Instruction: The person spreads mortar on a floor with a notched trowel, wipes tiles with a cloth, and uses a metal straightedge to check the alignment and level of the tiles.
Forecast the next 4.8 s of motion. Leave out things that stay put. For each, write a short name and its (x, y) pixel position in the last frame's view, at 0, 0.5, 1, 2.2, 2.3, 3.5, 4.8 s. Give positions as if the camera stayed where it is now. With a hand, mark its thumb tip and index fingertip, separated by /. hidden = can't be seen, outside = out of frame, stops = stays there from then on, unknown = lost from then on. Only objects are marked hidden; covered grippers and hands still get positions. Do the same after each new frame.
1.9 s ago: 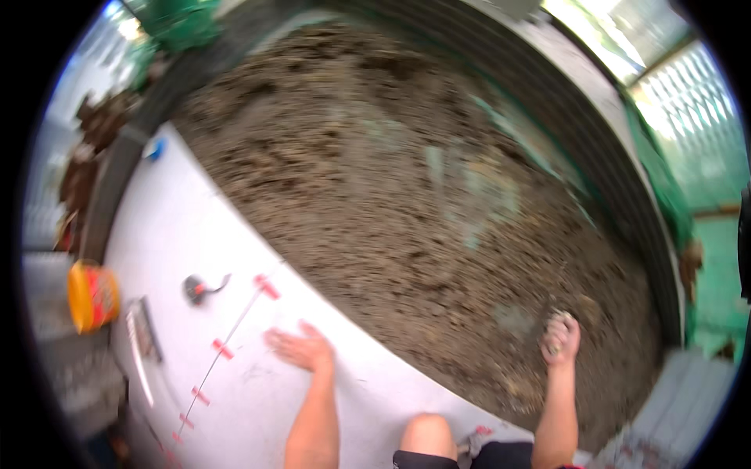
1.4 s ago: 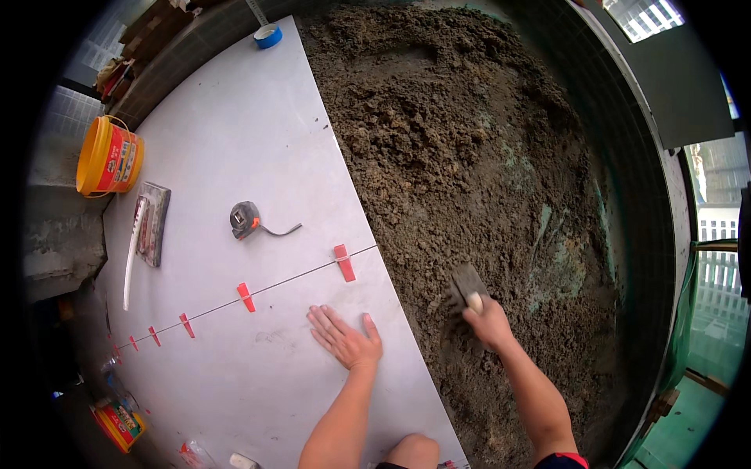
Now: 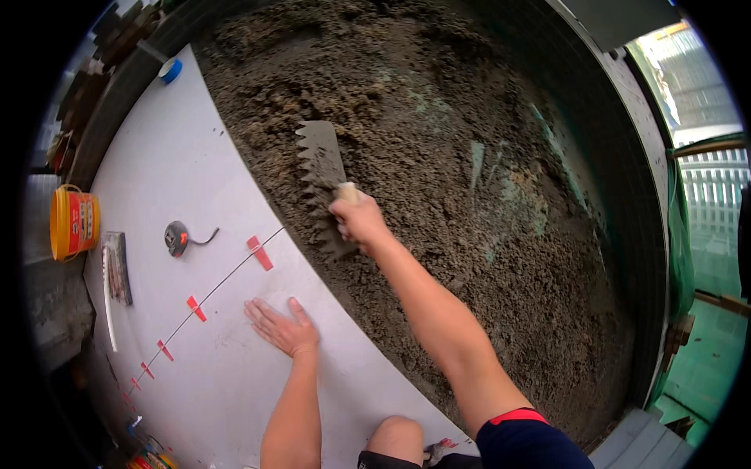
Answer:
notched trowel with wooden handle: (329, 190) (495, 289) (350, 195) (528, 205) (538, 221) (531, 359) (428, 335)
left hand: (293, 300)/(256, 299) (284, 298)/(249, 297) (289, 295)/(254, 295) (274, 285)/(242, 286) (273, 284)/(241, 286) (273, 276)/(239, 279) (288, 277)/(250, 277)
right hand: (344, 208)/(351, 208) (492, 291)/(493, 298) (362, 213)/(372, 213) (534, 211)/(534, 216) (541, 217)/(541, 221) (540, 351)/(534, 355) (424, 349)/(426, 337)

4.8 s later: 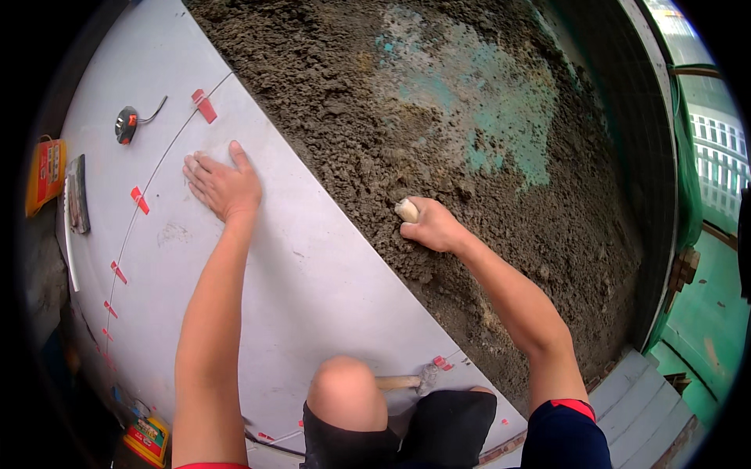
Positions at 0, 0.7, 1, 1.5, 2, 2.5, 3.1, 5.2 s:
notched trowel with wooden handle: (407, 212) (573, 222) (486, 129) (491, 256) (517, 186) (390, 94) (506, 248) (519, 336)
left hand: (235, 143)/(195, 153) (225, 143)/(187, 151) (233, 144)/(193, 152) (221, 142)/(183, 152) (228, 146)/(190, 152) (233, 146)/(194, 151) (228, 139)/(188, 146) (247, 146)/(217, 132)
right hand: (403, 229)/(405, 216) (564, 262)/(572, 253) (503, 160)/(511, 151) (491, 278)/(492, 267) (535, 220)/(535, 201) (396, 112)/(395, 99) (512, 265)/(509, 255) (527, 344)/(527, 350)

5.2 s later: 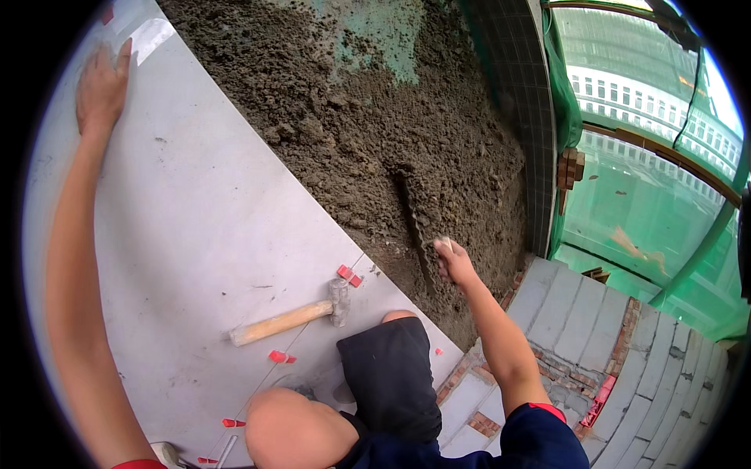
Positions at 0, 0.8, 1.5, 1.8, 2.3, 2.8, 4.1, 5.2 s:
notched trowel with wooden handle: (425, 234) (452, 276) (425, 248) (414, 236) (396, 217) (401, 252) (475, 333) (441, 322)
left hand: (128, 50)/(104, 45) (162, 133)/(133, 119) (231, 387)/(222, 382) (310, 430)/(300, 433) (282, 391)/(276, 383) (351, 300)/(347, 273) (333, 293)/(328, 248) (319, 284)/(311, 237)
right hand: (438, 239)/(439, 249) (461, 269)/(465, 280) (444, 237)/(431, 234) (438, 214)/(425, 205) (415, 221)/(408, 216) (413, 235)/(408, 246) (479, 328)/(479, 334) (448, 318)/(443, 319)

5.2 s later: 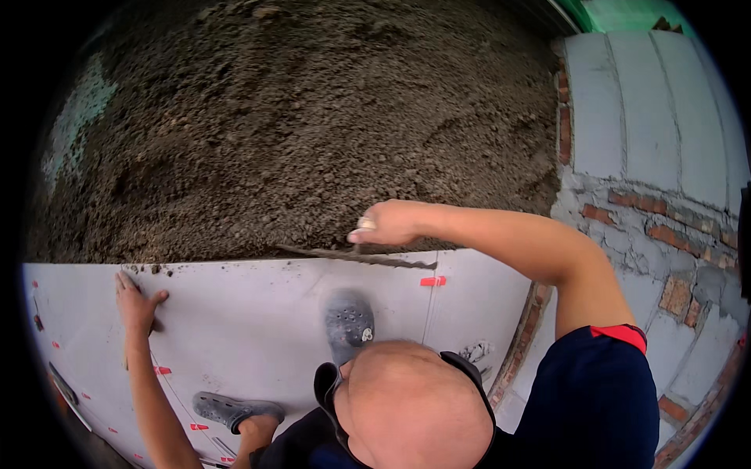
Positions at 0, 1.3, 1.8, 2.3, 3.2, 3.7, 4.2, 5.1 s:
notched trowel with wooden handle: (358, 250) (543, 278) (506, 260) (478, 242) (415, 146) (344, 145) (487, 137) (530, 196)
right hand: (354, 240)/(378, 237) (549, 266)/(549, 272) (502, 240)/(503, 243) (469, 230)/(473, 229) (404, 132)/(408, 131) (332, 198)/(346, 185) (469, 160)/(478, 157) (538, 184)/(529, 187)

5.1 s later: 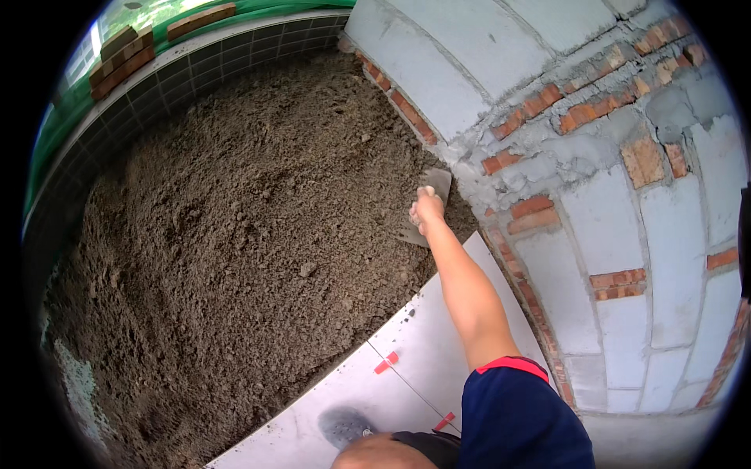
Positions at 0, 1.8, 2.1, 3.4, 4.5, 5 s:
notched trowel with wooden handle: (427, 204) (432, 240) (349, 287) (328, 317) (134, 392) (222, 381)
right hand: (423, 188)/(420, 196) (438, 247)/(442, 242) (362, 299)/(364, 293) (354, 308)/(345, 294) (139, 393)/(141, 387) (255, 403)/(265, 389)

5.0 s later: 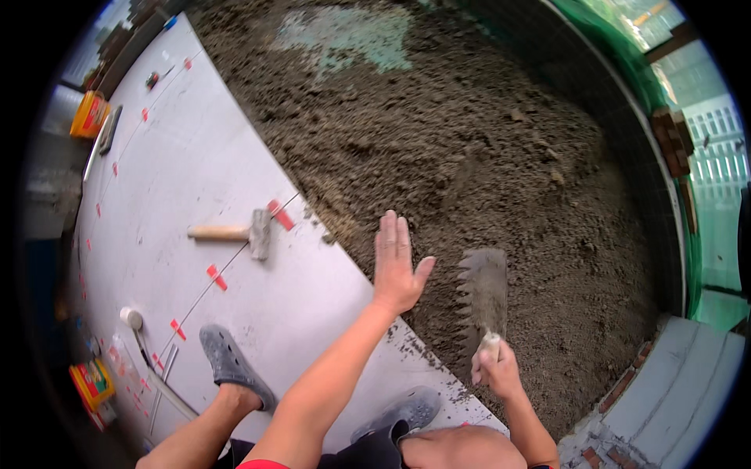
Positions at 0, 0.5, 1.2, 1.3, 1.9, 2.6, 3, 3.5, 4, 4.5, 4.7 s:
notched trowel with wooden handle: (485, 305) (471, 185) (612, 326) (579, 267) (601, 377) (577, 421) (546, 435) (619, 306) (480, 260) (562, 376) (555, 398)
left hand: (427, 261)/(390, 222) (347, 303)/(318, 274) (321, 302)/(298, 271) (316, 297)/(293, 266) (349, 292)/(318, 268) (353, 283)/(329, 258) (356, 282)/(339, 259) (328, 286)/(312, 268) (353, 292)/(320, 270) (429, 368)/(460, 334) (403, 373)/(438, 359)
right hand: (480, 350)/(479, 349) (462, 222)/(475, 213) (602, 313)/(594, 322) (566, 290)/(565, 294) (601, 369)/(594, 377) (570, 417)/(563, 418) (552, 439)/(548, 431) (626, 312)/(613, 306) (498, 251)/(477, 270) (574, 379)/(564, 385) (569, 404)/(560, 409)

